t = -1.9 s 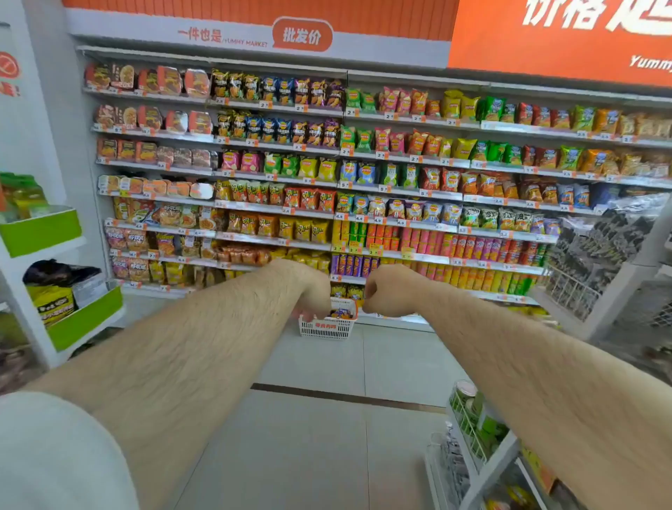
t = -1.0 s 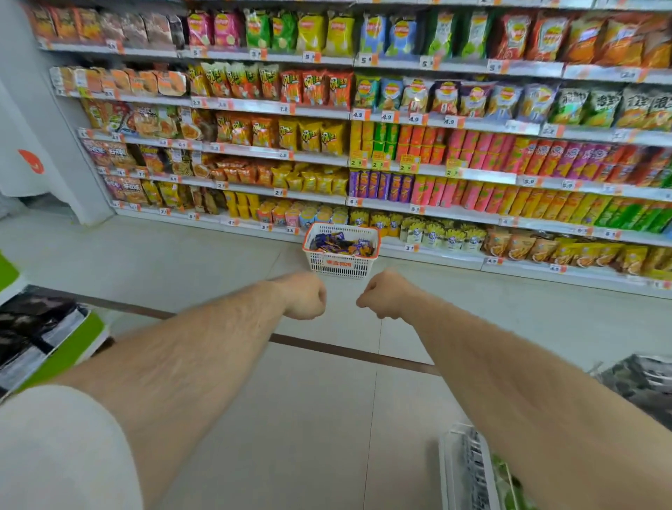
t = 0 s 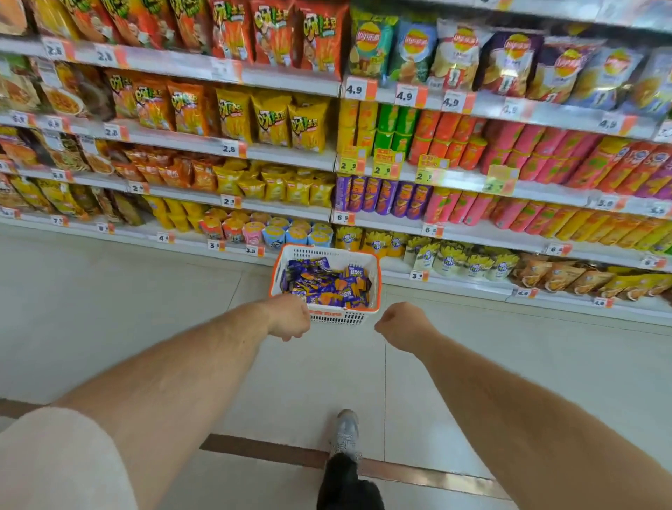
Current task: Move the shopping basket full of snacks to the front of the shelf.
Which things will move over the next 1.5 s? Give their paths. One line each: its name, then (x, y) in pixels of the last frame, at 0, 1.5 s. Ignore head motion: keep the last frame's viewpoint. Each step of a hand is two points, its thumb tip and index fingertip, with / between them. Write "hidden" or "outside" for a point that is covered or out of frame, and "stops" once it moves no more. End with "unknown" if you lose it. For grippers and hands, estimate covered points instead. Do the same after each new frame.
left hand: (301, 322)/(303, 332) (319, 279)/(321, 283)
right hand: (383, 324)/(383, 327) (336, 263)/(337, 263)

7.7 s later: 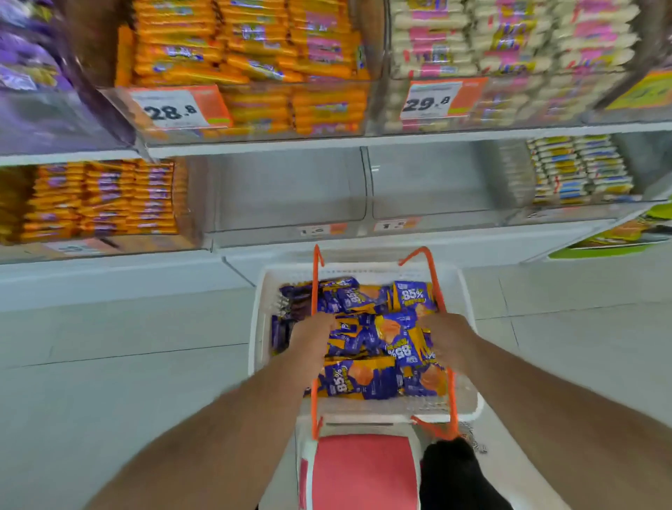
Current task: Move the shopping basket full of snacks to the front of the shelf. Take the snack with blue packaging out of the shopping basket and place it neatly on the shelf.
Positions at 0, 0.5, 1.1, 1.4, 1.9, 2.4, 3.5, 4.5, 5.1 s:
white shopping basket with orange handles: (363, 342) (357, 322) (361, 317) (361, 318) stops
blue and orange snack packet: (360, 298) (360, 298) (360, 298) (360, 298) (360, 298) (360, 298) (360, 278) (370, 266) (413, 209)
left hand: (336, 323)/(335, 327) (326, 320)/(326, 326) (283, 326)/(278, 324) (283, 329)/(274, 324) (294, 346)/(270, 320) (301, 293)/(290, 265) (373, 305)/(364, 278) (372, 275)/(372, 256) (364, 211)/(349, 191)
right hand: (419, 325)/(426, 328) (405, 315)/(410, 318) (435, 316)/(451, 306) (412, 323)/(440, 294) (330, 362)/(330, 325) (357, 308)/(360, 281) (352, 269)/(354, 284) (392, 285)/(388, 270) (433, 228)/(431, 207)

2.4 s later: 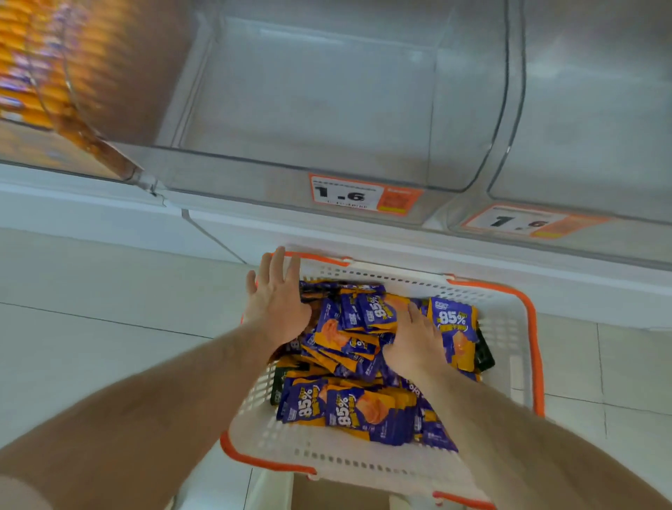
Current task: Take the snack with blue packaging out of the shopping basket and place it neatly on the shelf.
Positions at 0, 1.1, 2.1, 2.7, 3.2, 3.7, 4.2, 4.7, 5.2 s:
blue and orange snack packet: (380, 310) (407, 301) (462, 289) (642, 162) (517, 105) (495, 95) (504, 99) (509, 103) (509, 103)
left hand: (300, 299)/(293, 249) (421, 362)/(414, 305) (464, 333)/(479, 287) (501, 158)/(472, 91) (526, 107)/(505, 28) (527, 106)/(532, 65) (557, 118)/(522, 53) (409, 308)/(420, 291) (384, 342)/(393, 336)
right hand: (383, 342)/(398, 300) (399, 286)/(395, 314) (506, 370)/(528, 341) outside (534, 110)/(544, 116) (503, 123)/(509, 126) (513, 114)/(521, 103) (447, 299)/(436, 303) (430, 353)/(439, 333)

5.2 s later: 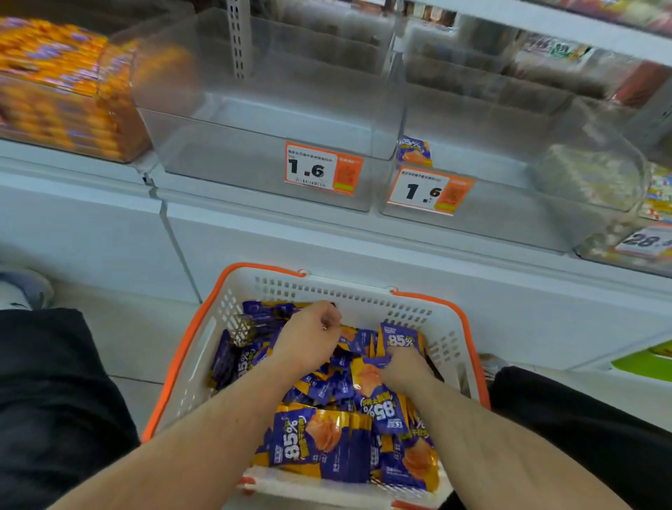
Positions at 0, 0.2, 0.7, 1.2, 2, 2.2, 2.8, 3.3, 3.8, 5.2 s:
blue and orange snack packet: (355, 340) (355, 340) (380, 314) (379, 250) (501, 122) (489, 143) (454, 164) stops
left hand: (334, 322)/(342, 316) (328, 333)/(336, 327) (346, 329)/(338, 332) (354, 248)/(359, 247) (422, 102)/(429, 84) (415, 87)/(412, 69) (410, 91)/(423, 95) (407, 90)/(420, 97) (391, 248)/(406, 242) (375, 261)/(377, 257)
right hand: (381, 369)/(389, 354) (389, 370)/(386, 350) (404, 308)/(401, 286) (390, 281)/(399, 252) (470, 170)/(514, 136) (471, 159)/(500, 154) (440, 161)/(459, 171) (457, 151)/(466, 161) (405, 259)/(408, 273) (415, 268)/(431, 248)

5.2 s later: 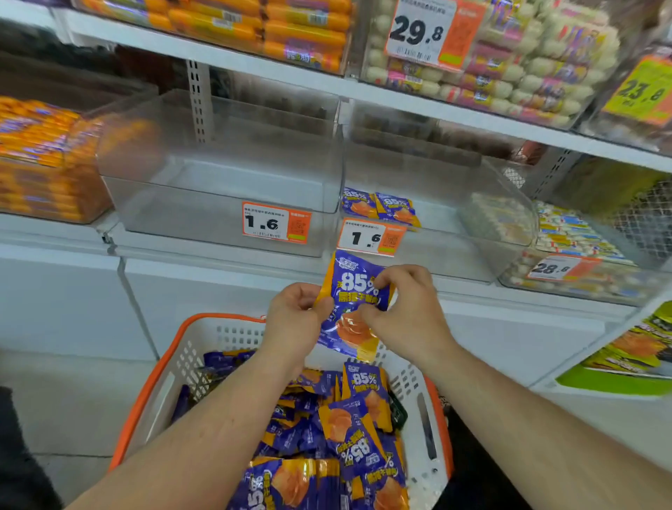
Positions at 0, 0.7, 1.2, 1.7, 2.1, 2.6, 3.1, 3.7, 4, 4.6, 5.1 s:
blue and orange snack packet: (353, 306) (450, 187) (430, 220) (435, 217) (433, 217) (440, 216) stops
blue and orange snack packet: (352, 433) (352, 433) (352, 433) (352, 433) (352, 433) (352, 433) (350, 426) (345, 366) (352, 287) (417, 182) (358, 236)
left hand: (327, 302)/(328, 298) (411, 180)/(408, 189) (387, 222)/(379, 220) (390, 223)/(380, 225) (393, 221)/(384, 227) (365, 288)/(374, 260) (329, 368)/(333, 339) (339, 351)/(344, 343) (339, 296)/(345, 287) (347, 199)/(332, 194) (345, 226)/(323, 225)
right hand: (361, 306)/(373, 287) (441, 197)/(456, 186) (426, 218)/(437, 223) (427, 227)/(434, 234) (422, 203)/(431, 214) (378, 284)/(372, 292) (359, 433)/(358, 431) (361, 338)/(344, 333) (367, 277)/(379, 258) (423, 194)/(432, 163) (371, 223)/(363, 216)

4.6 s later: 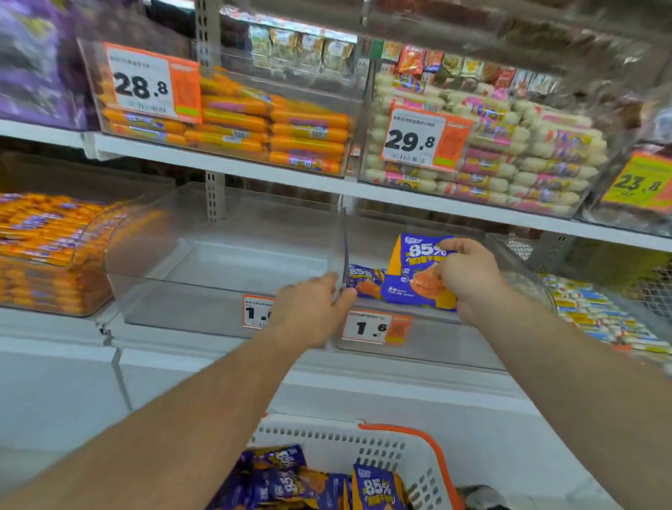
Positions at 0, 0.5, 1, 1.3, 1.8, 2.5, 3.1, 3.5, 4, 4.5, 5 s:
blue and orange snack packet: (422, 271) (364, 319) (370, 327) (370, 341) stops
blue and orange snack packet: hidden hidden hidden hidden hidden outside (346, 384) (439, 264) (436, 323) (426, 343) (422, 344)
left hand: (351, 289)/(336, 281) (350, 315)/(326, 312) (355, 308)/(334, 296) (341, 335)/(328, 294) (302, 500)/(309, 466) (269, 481)/(240, 468) (341, 400)/(328, 376) (364, 328)/(360, 291) (346, 354)/(352, 303) (346, 351)/(353, 298) (302, 471)/(304, 419)
right hand: (429, 284)/(436, 252) (377, 308)/(369, 298) (375, 320)/(382, 327) (373, 304)/(365, 314) outside (334, 508)/outside (321, 442)/(351, 360) (415, 279)/(442, 240) (396, 314)/(416, 322) (416, 320)/(428, 329) (327, 450)/(338, 467)

